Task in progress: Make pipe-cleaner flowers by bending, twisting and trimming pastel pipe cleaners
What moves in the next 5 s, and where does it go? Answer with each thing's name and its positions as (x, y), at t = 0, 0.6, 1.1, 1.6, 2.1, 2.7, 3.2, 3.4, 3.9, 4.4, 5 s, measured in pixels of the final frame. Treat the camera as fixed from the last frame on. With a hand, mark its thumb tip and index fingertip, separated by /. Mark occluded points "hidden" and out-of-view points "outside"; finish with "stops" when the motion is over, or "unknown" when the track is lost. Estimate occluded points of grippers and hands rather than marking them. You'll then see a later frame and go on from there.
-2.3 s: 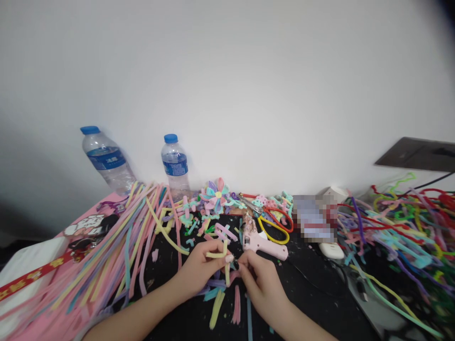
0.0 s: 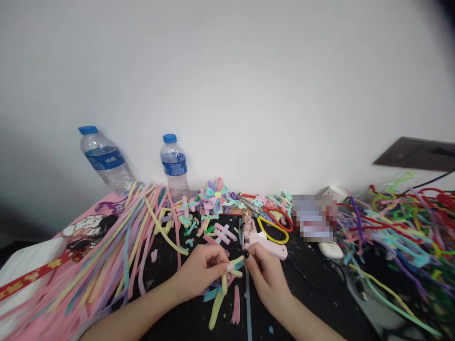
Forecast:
short yellow pipe cleaner: (232, 266) (222, 252) (217, 241) (214, 240) (214, 240) (214, 240) (214, 240) (215, 240) (221, 246) (225, 249) (228, 251)
scissors with red and yellow handles: (266, 219) (265, 219) (268, 228) (249, 250) (247, 250) (248, 249) (249, 250) (251, 249) (277, 214) (275, 215) (268, 219)
left hand: (235, 265)/(226, 274) (224, 246)/(221, 255) (215, 240)/(214, 249) (211, 238)/(210, 246) (210, 238)/(209, 246) (210, 238)/(209, 247) (211, 237)/(209, 246) (212, 236)/(210, 246) (221, 238)/(221, 240) (225, 244)/(224, 246) (228, 247)/(225, 250)
right hand: (248, 255)/(249, 268) (280, 226)/(274, 216) (269, 234)/(273, 227) (254, 255)/(257, 251) (252, 257)/(252, 250) (251, 258)/(252, 248) (253, 257)/(257, 255) (257, 254)/(260, 255) (283, 225)/(283, 213) (285, 222)/(280, 213) (243, 264)/(246, 252)

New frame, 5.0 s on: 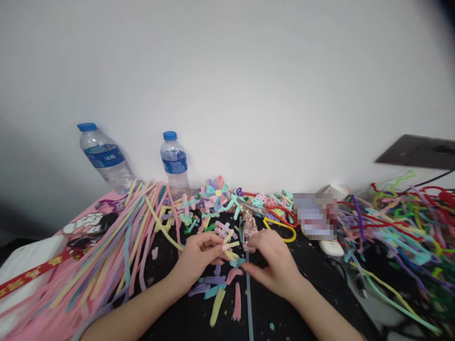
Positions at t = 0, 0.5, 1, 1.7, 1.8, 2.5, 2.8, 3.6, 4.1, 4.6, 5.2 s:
short yellow pipe cleaner: (229, 249) (231, 251) (235, 256) (231, 250) (230, 250) (233, 252) (233, 253) (234, 256) (236, 260) (238, 259) (234, 260)
left hand: (229, 245)/(226, 247) (231, 248)/(230, 251) (235, 255)/(231, 257) (231, 249)/(226, 252) (231, 248)/(225, 251) (231, 255)/(231, 260) (234, 254)/(230, 260) (235, 261)/(229, 270) (236, 261)/(231, 268) (234, 263)/(237, 265) (237, 273)/(234, 281)
right hand: (245, 262)/(247, 249) (239, 261)/(236, 265) (246, 255)/(250, 270) (237, 262)/(238, 263) (236, 263)/(238, 263) (238, 257)/(236, 260) (242, 259)/(235, 269) (237, 254)/(240, 255) (241, 250)/(242, 258) (242, 246)/(244, 256) (239, 259)/(237, 258)

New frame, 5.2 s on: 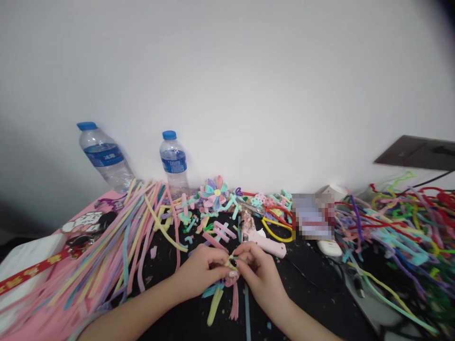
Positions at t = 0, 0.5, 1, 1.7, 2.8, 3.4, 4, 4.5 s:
left hand: (235, 272)/(232, 280) (234, 263)/(231, 276) (234, 262)/(232, 269) (235, 259)/(229, 268) (235, 270)/(231, 285) (236, 264)/(237, 263) (232, 257)/(233, 266) (228, 256)/(226, 273)
right hand: (237, 258)/(235, 257) (240, 257)/(242, 270) (240, 257)/(243, 269) (245, 252)/(246, 266) (235, 261)/(235, 264) (242, 247)/(247, 254) (239, 248)/(245, 255) (237, 248)/(243, 257)

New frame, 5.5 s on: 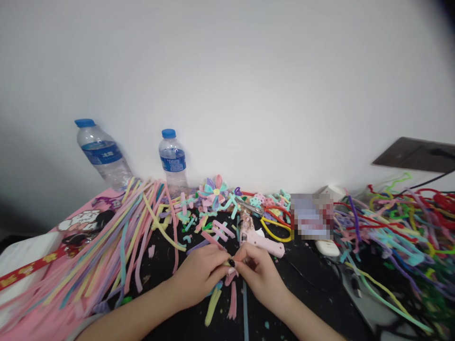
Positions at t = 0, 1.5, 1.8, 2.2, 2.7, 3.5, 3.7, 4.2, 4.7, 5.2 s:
short yellow pipe cleaner: (230, 263) (232, 269) (228, 281) (230, 269) (227, 258) (222, 243) (218, 237) (212, 229) stops
scissors with red and yellow handles: (267, 217) (267, 217) (267, 217) (267, 217) (267, 217) (266, 216) (270, 215) (270, 231) (268, 233) (248, 251)
left hand: (228, 264)/(225, 273) (229, 268)/(223, 286) (233, 289)/(226, 307) (232, 272)/(226, 294) (227, 263)/(224, 275) (221, 245)/(224, 259) (217, 239)/(223, 251) (214, 229)/(214, 243) (213, 230)/(217, 240) (208, 230)/(209, 242)
right hand: (234, 260)/(237, 268) (235, 265)/(242, 280) (232, 279)/(243, 294) (237, 262)/(241, 281) (237, 255)/(240, 274) (284, 228)/(276, 218) (279, 227)/(280, 223) (270, 234)/(278, 228) (270, 236)/(278, 233) (251, 259)/(255, 251)

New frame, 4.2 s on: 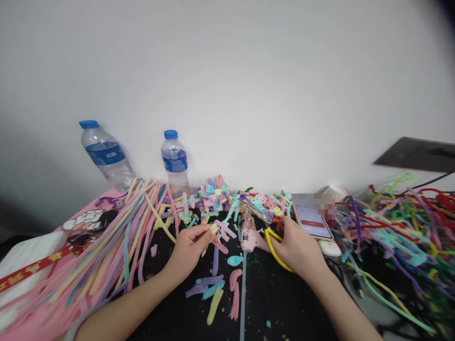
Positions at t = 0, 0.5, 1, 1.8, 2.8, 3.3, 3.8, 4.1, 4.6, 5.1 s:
short yellow pipe cleaner: (214, 228) (214, 228) (211, 228) (213, 230) (210, 243) (212, 228) (212, 227) (213, 227) (215, 229) (216, 233)
scissors with red and yellow handles: (271, 231) (269, 232) (250, 251) (250, 256) (253, 261) (247, 259) (245, 262) (244, 263) (247, 261) (255, 261)
left hand: (215, 228)/(216, 242) (215, 229)/(219, 240) (210, 230)/(211, 241) (211, 231)/(212, 246) (212, 251)/(206, 267) (209, 231)/(206, 248) (211, 233)/(212, 242) (211, 233)/(212, 242) (213, 233)/(208, 250) (218, 233)/(213, 251)
right hand: (272, 233)/(279, 228) (271, 236)/(279, 233) (252, 258)/(256, 250) (254, 264)/(262, 264) (258, 274)/(259, 262) (247, 266)/(254, 259) (242, 268)/(250, 264) (240, 270)/(248, 263) (244, 266)/(255, 268) (250, 267)/(266, 267)

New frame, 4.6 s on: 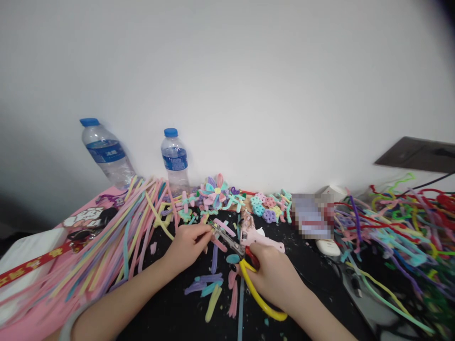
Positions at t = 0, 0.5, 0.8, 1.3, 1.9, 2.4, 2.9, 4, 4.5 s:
left hand: (212, 232)/(207, 248) (217, 231)/(212, 249) (213, 239)/(206, 253) (211, 236)/(209, 246) (209, 230)/(213, 232) (210, 232)/(214, 234) (208, 230)/(211, 234) (211, 229)/(211, 244) (213, 238)/(208, 252)
right hand: (242, 264)/(254, 266) (249, 265)/(264, 265) (249, 271)/(261, 268) (249, 268)/(254, 255) (243, 266)/(252, 255) (238, 268)/(251, 263) (237, 275)/(249, 261) (241, 266)/(251, 267) (247, 272)/(259, 270)

